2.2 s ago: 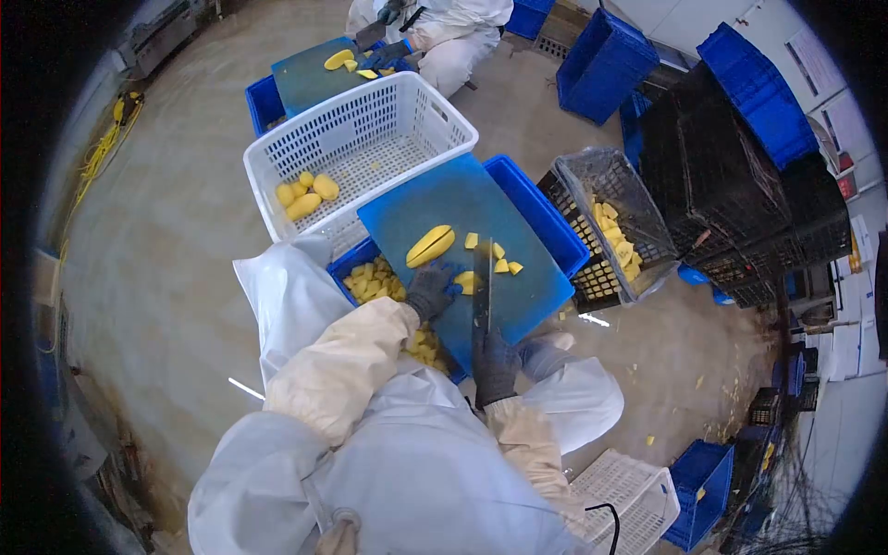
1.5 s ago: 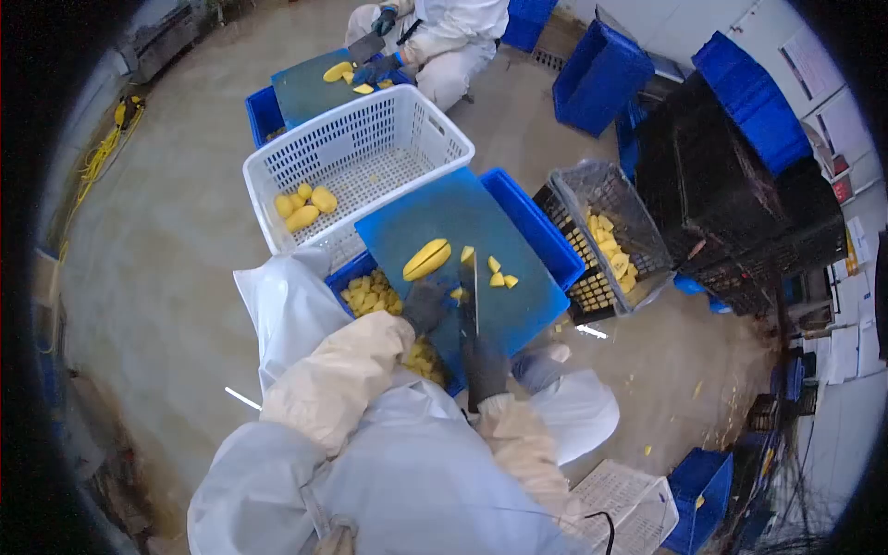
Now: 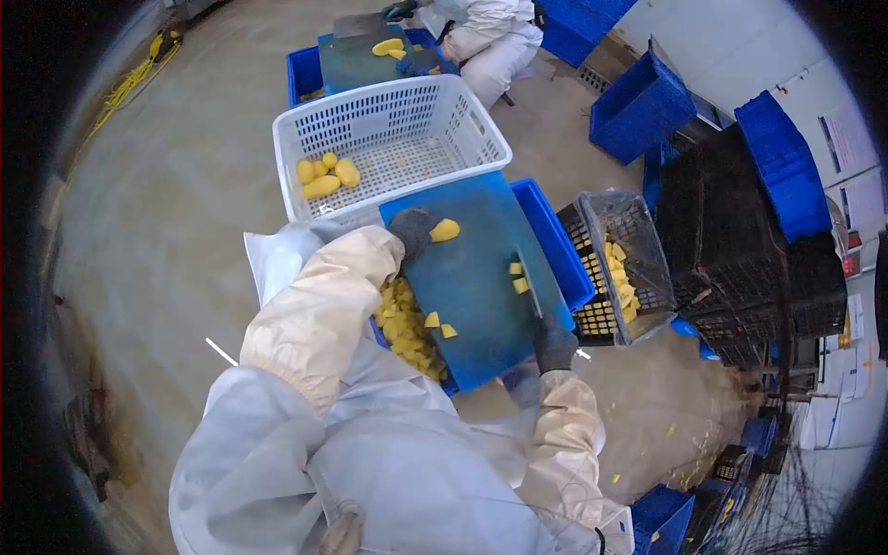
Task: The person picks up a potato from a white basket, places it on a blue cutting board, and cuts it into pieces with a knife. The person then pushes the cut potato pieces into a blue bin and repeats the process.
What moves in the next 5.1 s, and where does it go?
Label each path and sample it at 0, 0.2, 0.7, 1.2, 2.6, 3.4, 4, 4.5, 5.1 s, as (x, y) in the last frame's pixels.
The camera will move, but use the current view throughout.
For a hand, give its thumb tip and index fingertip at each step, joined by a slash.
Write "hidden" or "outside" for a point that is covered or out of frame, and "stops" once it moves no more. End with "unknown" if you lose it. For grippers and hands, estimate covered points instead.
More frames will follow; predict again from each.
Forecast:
steel cleaver: (530, 289) (462, 319) (506, 310) (509, 318) (491, 300) (480, 294) (474, 288) (468, 285) (450, 287)
peeled potato split lengthwise: (436, 232) (437, 232) (459, 275) (459, 269) (468, 277) (464, 278) stops
small potato chunks: (519, 277) (436, 301) hidden hidden hidden hidden hidden hidden hidden
left hand: (427, 238)/(438, 218) (429, 237)/(440, 217) (450, 280)/(460, 262) (448, 267)/(454, 244) (456, 284)/(468, 262) (449, 286)/(454, 265) (439, 290)/(440, 267) (439, 286)/(440, 267) (433, 283)/(436, 267)
right hand: (539, 327)/(544, 324) (482, 354)/(486, 349) (493, 344)/(499, 344) (497, 353)/(499, 352) (488, 343)/(496, 340) (481, 339)/(486, 338) (474, 334)/(482, 331) (466, 328)/(474, 326) (451, 328)/(455, 328)

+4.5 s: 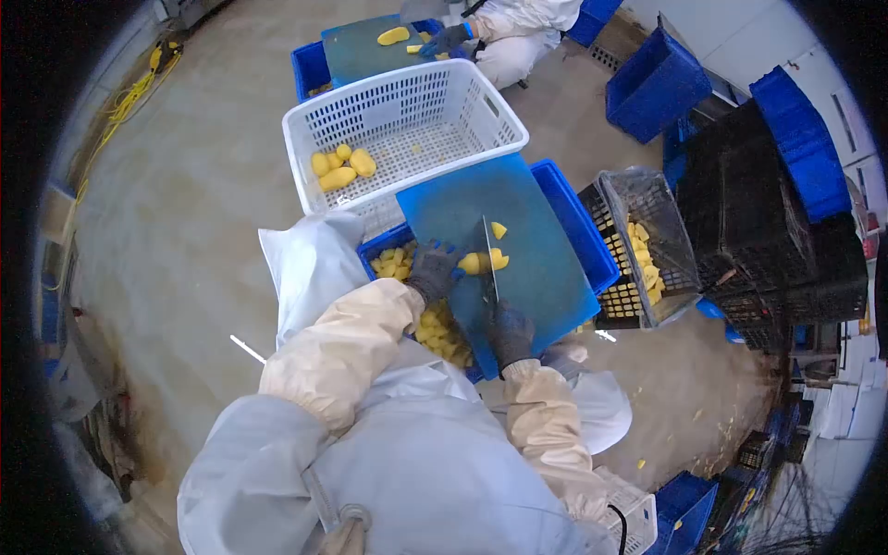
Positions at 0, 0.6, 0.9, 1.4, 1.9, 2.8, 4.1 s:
steel cleaver: (490, 269) (472, 272) (507, 256) (480, 265) (448, 264) (475, 244) (510, 270)
peeled potato split lengthwise: (480, 262) (481, 260) (481, 262) (454, 272) hidden hidden hidden
long whole peeled potato: (337, 179) (337, 179) (337, 179) (337, 179) (337, 179) (341, 172) (469, 254)
left hand: (460, 272)/(461, 252) (454, 269)/(456, 253) (456, 272)/(457, 255) (426, 249)/(433, 249) (350, 196)/(358, 189) (347, 147)/(347, 145) (472, 255)/(467, 240)
right hand: (489, 313)/(497, 311) (474, 313)/(478, 314) (508, 302)/(514, 298) (496, 309)/(501, 303) (451, 308)/(462, 308) (468, 266)/(470, 277) (491, 321)/(501, 306)

